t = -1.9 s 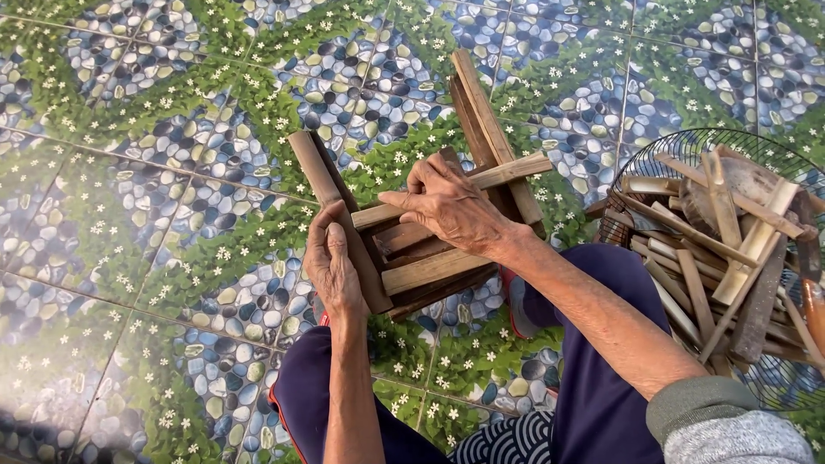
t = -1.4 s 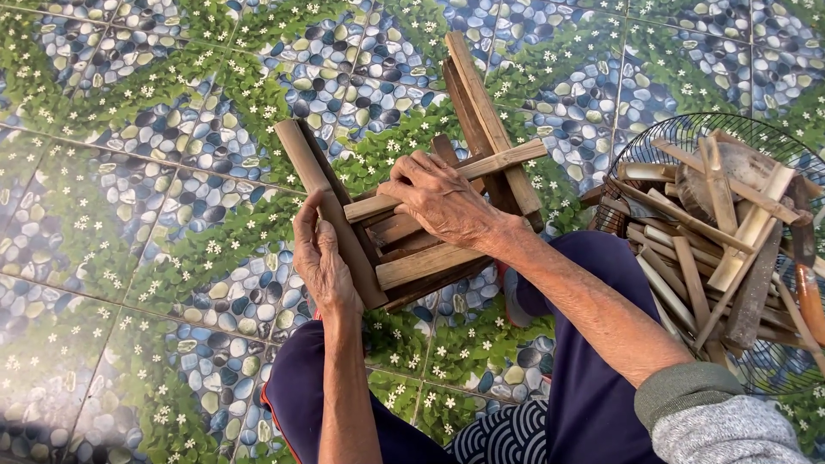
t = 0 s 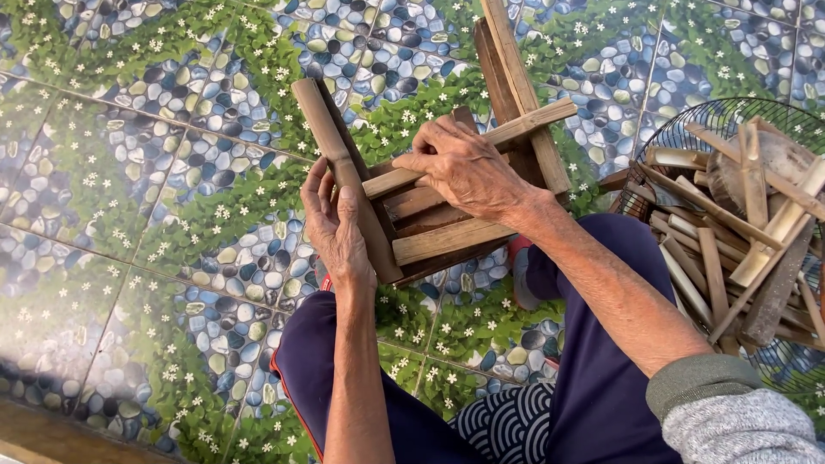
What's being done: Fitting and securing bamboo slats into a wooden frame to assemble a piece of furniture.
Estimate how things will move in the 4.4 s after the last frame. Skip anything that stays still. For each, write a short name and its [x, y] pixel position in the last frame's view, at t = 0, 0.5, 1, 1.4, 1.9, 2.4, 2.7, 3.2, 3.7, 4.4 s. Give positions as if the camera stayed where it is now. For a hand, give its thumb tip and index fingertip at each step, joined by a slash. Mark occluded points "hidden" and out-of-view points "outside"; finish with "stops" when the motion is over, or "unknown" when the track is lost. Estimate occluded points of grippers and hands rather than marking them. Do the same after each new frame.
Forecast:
left hand: [347, 187]/[321, 160] [352, 185]/[325, 162] [339, 190]/[330, 173] [336, 189]/[332, 175] [331, 193]/[328, 179] [332, 187]/[330, 170] [331, 185]/[328, 172] [335, 185]/[330, 171] [342, 181]/[328, 166] [340, 181]/[327, 166]
right hand: [421, 179]/[408, 168] [408, 196]/[376, 161] [436, 342]/[447, 348] [432, 349]/[433, 344] [432, 343]/[435, 346] [444, 247]/[443, 215] [446, 248]/[438, 221] stops

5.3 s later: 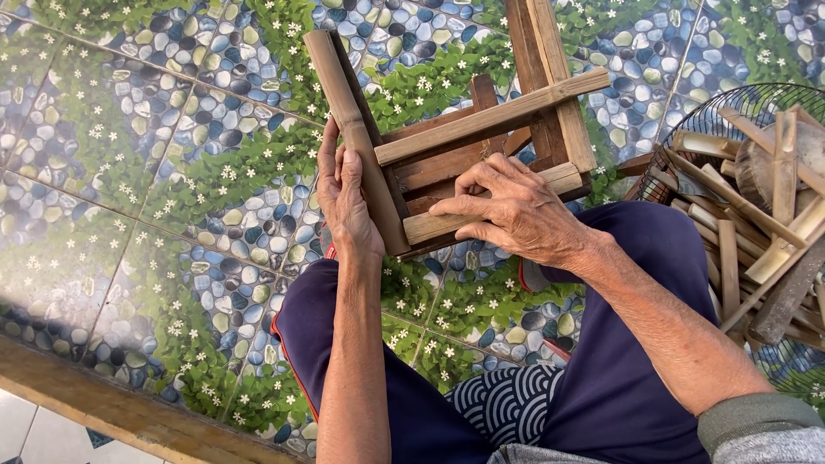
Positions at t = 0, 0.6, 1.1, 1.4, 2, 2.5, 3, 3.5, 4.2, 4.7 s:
left hand: [349, 149]/[331, 123] [353, 152]/[331, 122] [351, 155]/[333, 126] [351, 153]/[333, 124] [363, 154]/[343, 122] [368, 153]/[343, 118] stops
right hand: [457, 230]/[447, 210] [455, 233]/[443, 215] [453, 234]/[441, 209] [461, 227]/[448, 198] [536, 30]/outside [533, 33]/[551, 2] [538, 37]/[556, 10] outside outside/[579, 4] outside/[577, 8]

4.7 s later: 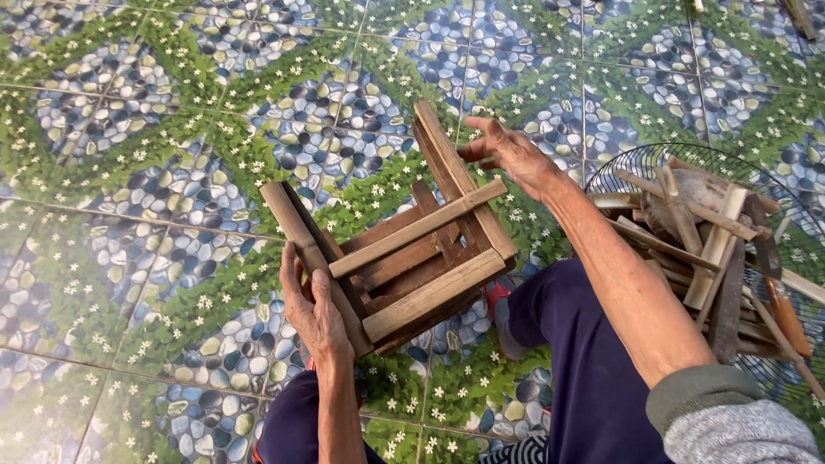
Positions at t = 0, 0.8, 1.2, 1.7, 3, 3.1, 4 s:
right hand: [488, 117]/[462, 122] [496, 154]/[481, 155] [494, 156]/[489, 146] [415, 247]/[400, 213] [395, 458]/[388, 446] stops

